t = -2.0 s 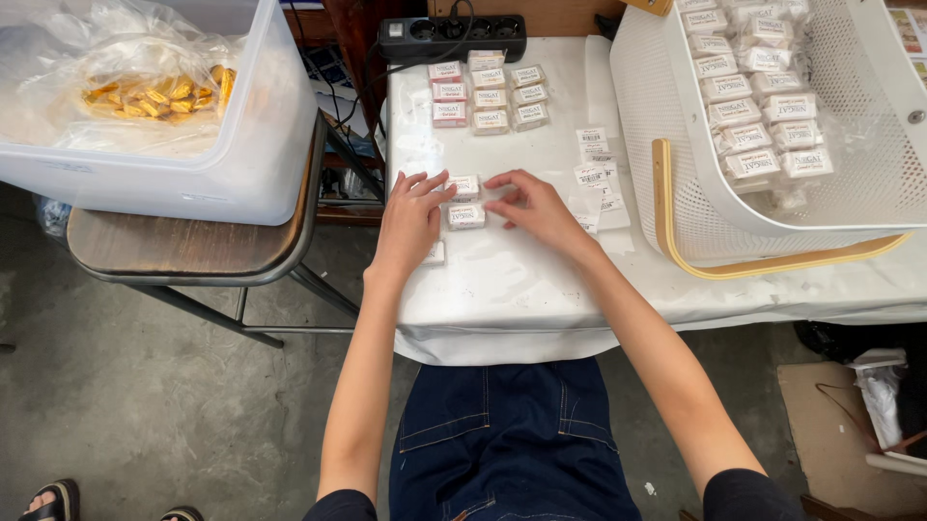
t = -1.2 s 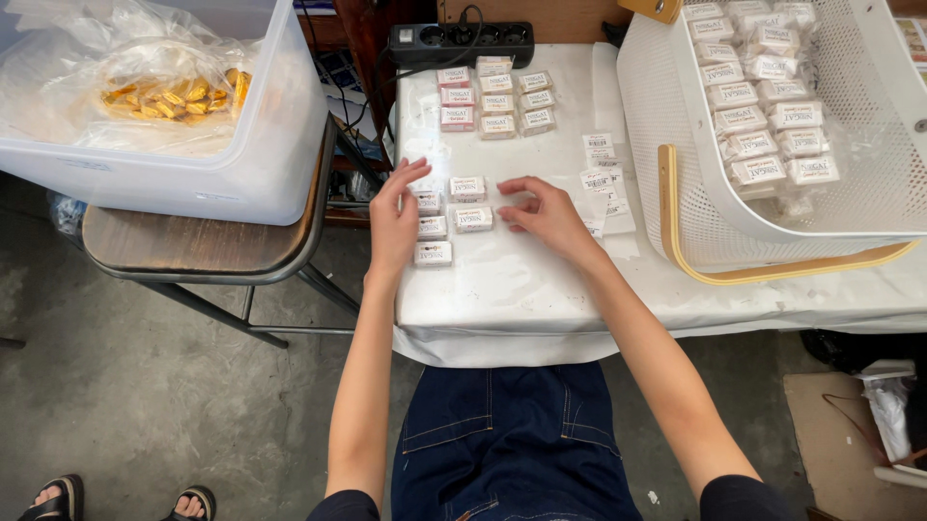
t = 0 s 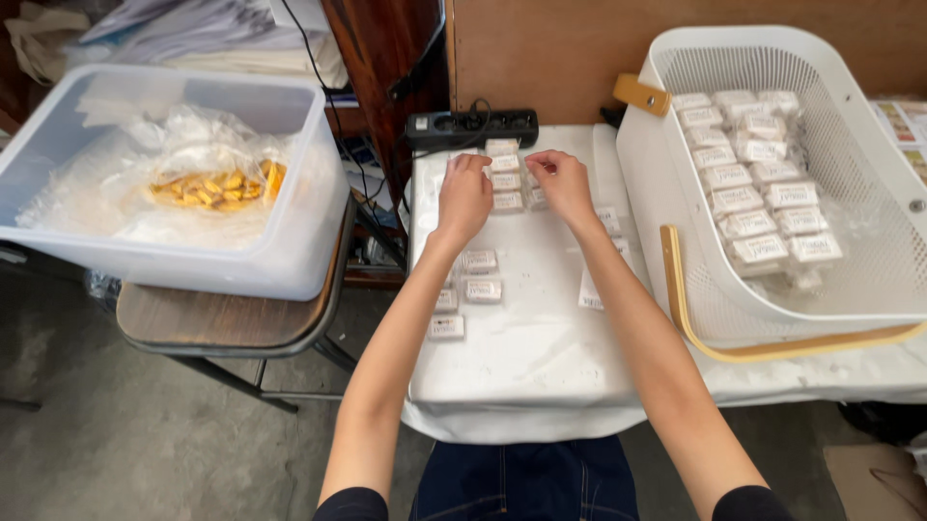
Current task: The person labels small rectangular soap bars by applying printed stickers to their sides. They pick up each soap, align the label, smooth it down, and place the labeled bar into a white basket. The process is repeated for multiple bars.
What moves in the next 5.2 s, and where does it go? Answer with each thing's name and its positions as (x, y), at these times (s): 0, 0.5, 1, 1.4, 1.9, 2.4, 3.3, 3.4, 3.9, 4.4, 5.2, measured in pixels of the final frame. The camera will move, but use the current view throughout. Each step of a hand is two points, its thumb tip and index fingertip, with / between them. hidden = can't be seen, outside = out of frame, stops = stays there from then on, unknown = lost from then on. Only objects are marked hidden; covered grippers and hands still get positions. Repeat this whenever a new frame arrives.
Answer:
small wrapped cream soap bar: (503, 146) (504, 143) (514, 141) (537, 253) (544, 312) (545, 316) (564, 297) (561, 300) (551, 298) hidden hidden
white sticker backing sheet: (592, 287) (592, 287) (592, 287) (592, 287) hidden hidden hidden hidden (610, 298) (612, 286) (594, 279)
small printed sticker: (591, 301) (591, 301) (591, 301) hidden hidden hidden hidden hidden (607, 313) (601, 308) (591, 300)
left hand: (481, 178)/(491, 165) (481, 157)/(483, 146) (490, 165)/(493, 141) (520, 263)/(522, 241) (522, 320)/(529, 310) (552, 358)/(547, 349) (552, 312)/(539, 293) (543, 313)/(534, 290) (557, 311)/(551, 276) (596, 293)/(592, 276) (606, 277)/(602, 279)
right hand: (527, 165)/(527, 159) (511, 146)/(518, 143) (526, 148)/(532, 139) (554, 261)/(564, 244) (558, 325)/(564, 302) (556, 331)/(562, 308) (589, 313)/(584, 289) (581, 316)/(576, 292) (628, 322)/(631, 295) (613, 316)/(621, 295) (606, 304)/(618, 275)

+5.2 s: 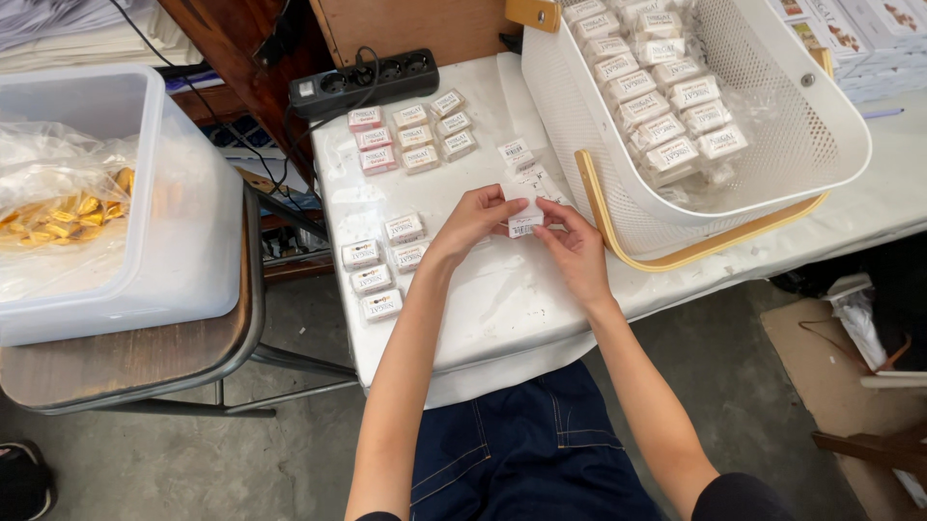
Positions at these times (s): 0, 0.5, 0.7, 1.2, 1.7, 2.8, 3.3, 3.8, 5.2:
white sticker backing sheet: (521, 207) (519, 209) (519, 219) (520, 216) (520, 213) (534, 196) (541, 191) (532, 187) (519, 195)
small printed sticker: (523, 229) (520, 229) (519, 230) (516, 228) (522, 225) (533, 222) (539, 218) (523, 211) (519, 213)
left hand: (526, 202)/(524, 204) (524, 209)/(521, 199) (521, 209)/(506, 180) (520, 201)/(523, 198) (520, 197)/(526, 192) (525, 209)/(515, 166) (522, 228)/(524, 221) (509, 212)/(511, 212) (510, 212)/(512, 216)
right hand: (534, 229)/(539, 197) (533, 227)/(537, 208) (533, 226)/(535, 210) (533, 224)/(534, 218) (542, 222)/(538, 218) (554, 212)/(551, 206) (564, 211)/(549, 205) (546, 221)/(554, 190) (512, 223)/(516, 203)

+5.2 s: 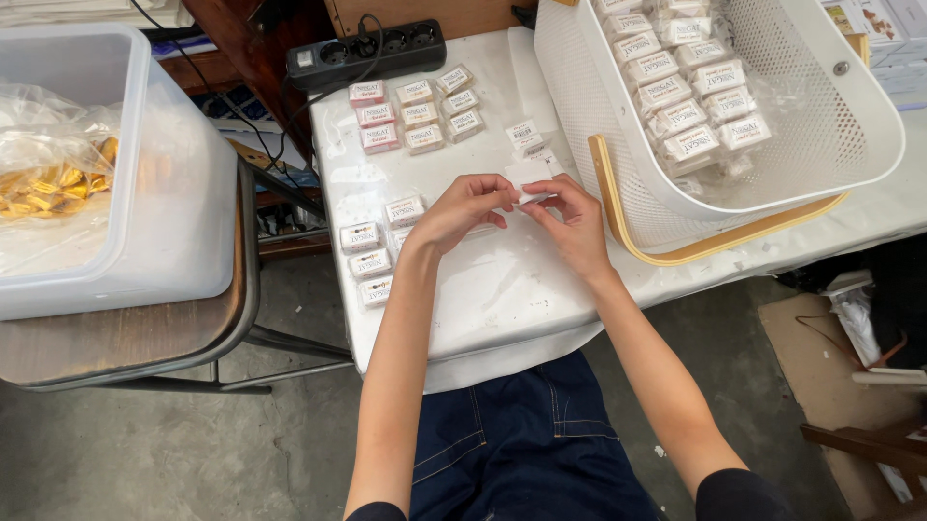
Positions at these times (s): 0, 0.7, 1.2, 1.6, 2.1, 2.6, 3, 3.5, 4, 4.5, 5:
white sticker backing sheet: (529, 179) (532, 171) (529, 193) (525, 187) (520, 188) (517, 186) (542, 199) (549, 195) stops
small printed sticker: (527, 198) (528, 196) (525, 200) (521, 198) (523, 191) (536, 190) (552, 219) (560, 222) (496, 178) (502, 176) (518, 191)
left hand: (517, 197)/(519, 201) (523, 188)/(522, 198) (518, 190)/(509, 198) (512, 185)/(503, 193) (513, 185)/(505, 189) (508, 186)/(504, 188) (523, 208)/(518, 210) (485, 184)/(487, 182) (466, 237)/(460, 212) (477, 247)/(464, 216) (476, 238)/(472, 214)
right hand: (520, 208)/(524, 187) (520, 204)/(528, 186) (515, 207)/(524, 197) (519, 205)/(524, 186) (522, 200)/(526, 185) (540, 198)/(539, 183) (560, 229)/(572, 198) (563, 227)/(562, 220) (496, 224)/(502, 173) (493, 237)/(509, 178) (509, 220)/(511, 196)

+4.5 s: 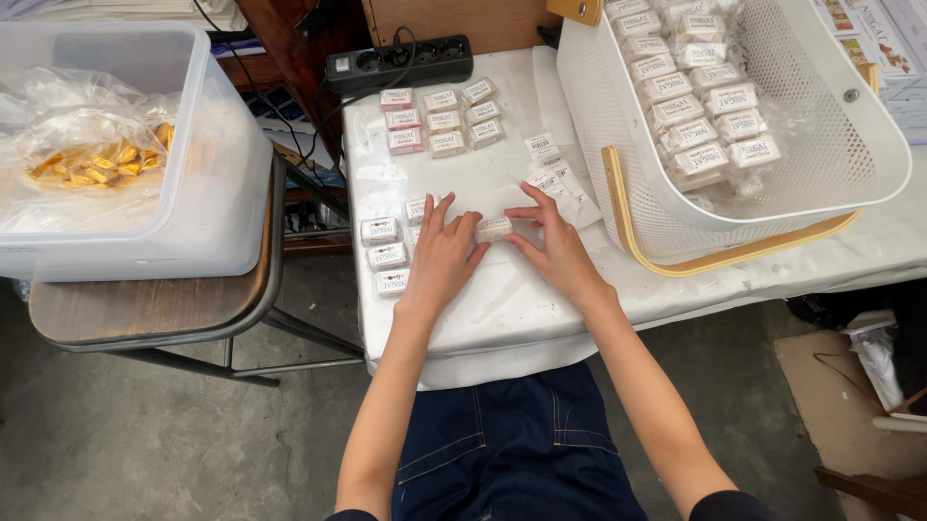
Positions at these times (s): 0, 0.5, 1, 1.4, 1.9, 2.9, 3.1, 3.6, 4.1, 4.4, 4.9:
small printed sticker: (519, 182) (533, 197) (515, 221) (507, 239) stops
right hand: (506, 240)/(525, 184) (522, 224)/(526, 201) (527, 220)/(529, 189) (517, 227)/(515, 223) stops

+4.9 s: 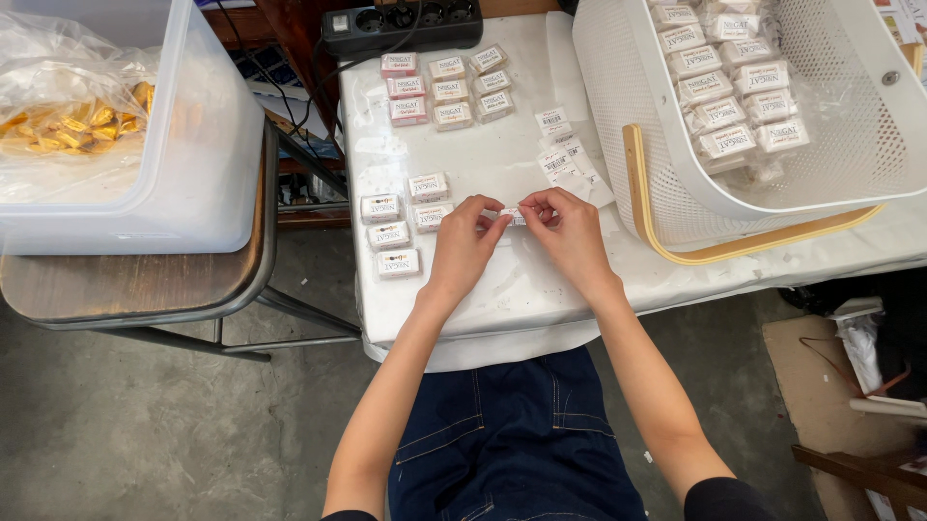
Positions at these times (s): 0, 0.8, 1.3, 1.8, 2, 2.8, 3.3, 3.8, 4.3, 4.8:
small wrapped cream soap bar: (511, 216) (513, 217) (518, 216) (520, 218) (521, 215) (516, 217) (519, 213) (519, 218) (515, 218) (455, 243)
small printed sticker: (513, 219) (511, 220) (512, 219) (513, 220) (514, 220) (516, 220) (520, 218) (519, 223) (516, 222) (455, 249)
left hand: (508, 216)/(501, 208) (508, 215)/(502, 212) (508, 216)/(502, 213) (506, 219)/(502, 213) (509, 217)/(503, 212) (507, 217)/(501, 211) (509, 224)/(501, 204) (507, 230)/(509, 210) (501, 230)/(501, 208) (440, 255)/(436, 238)
right hand: (523, 210)/(524, 207) (519, 213)/(533, 197) (519, 218)/(538, 198) (510, 215)/(551, 189) (511, 209)/(536, 195) (526, 203)/(533, 202) (544, 215)/(532, 199) (530, 227)/(530, 206) (534, 228)/(534, 206) (477, 249)/(472, 229)

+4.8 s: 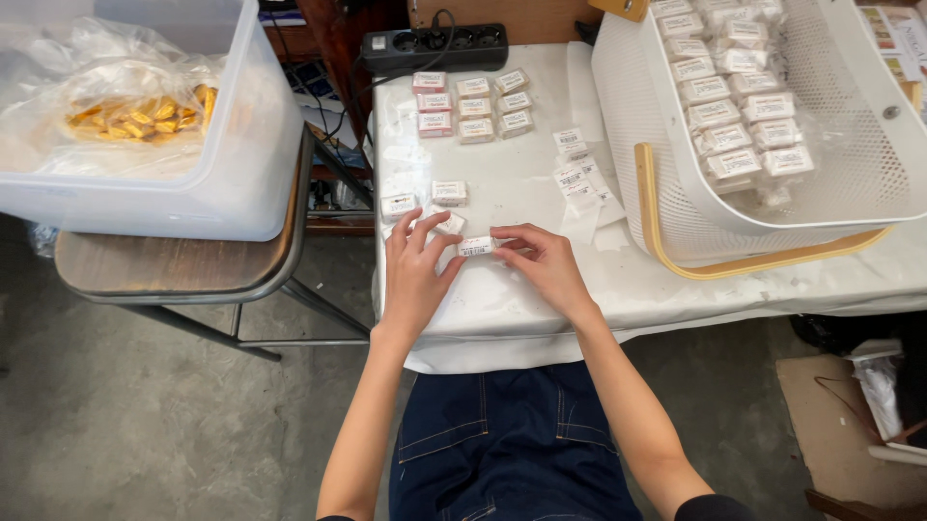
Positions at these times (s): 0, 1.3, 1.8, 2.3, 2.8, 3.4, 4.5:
small wrapped cream soap bar: (475, 246) (453, 255) stops
left hand: (460, 255)/(458, 239) (364, 218)/(374, 185) (374, 201)/(386, 173) (373, 200)/(389, 171) (373, 202)/(392, 174) (381, 202)/(397, 173) (386, 204)/(397, 175)
right hand: (496, 252)/(492, 233) (459, 267)/(467, 234) (458, 226)/(445, 207) (495, 179)/(479, 166) (455, 217)/(463, 165) (461, 220)/(454, 166) (496, 184)/(494, 155)

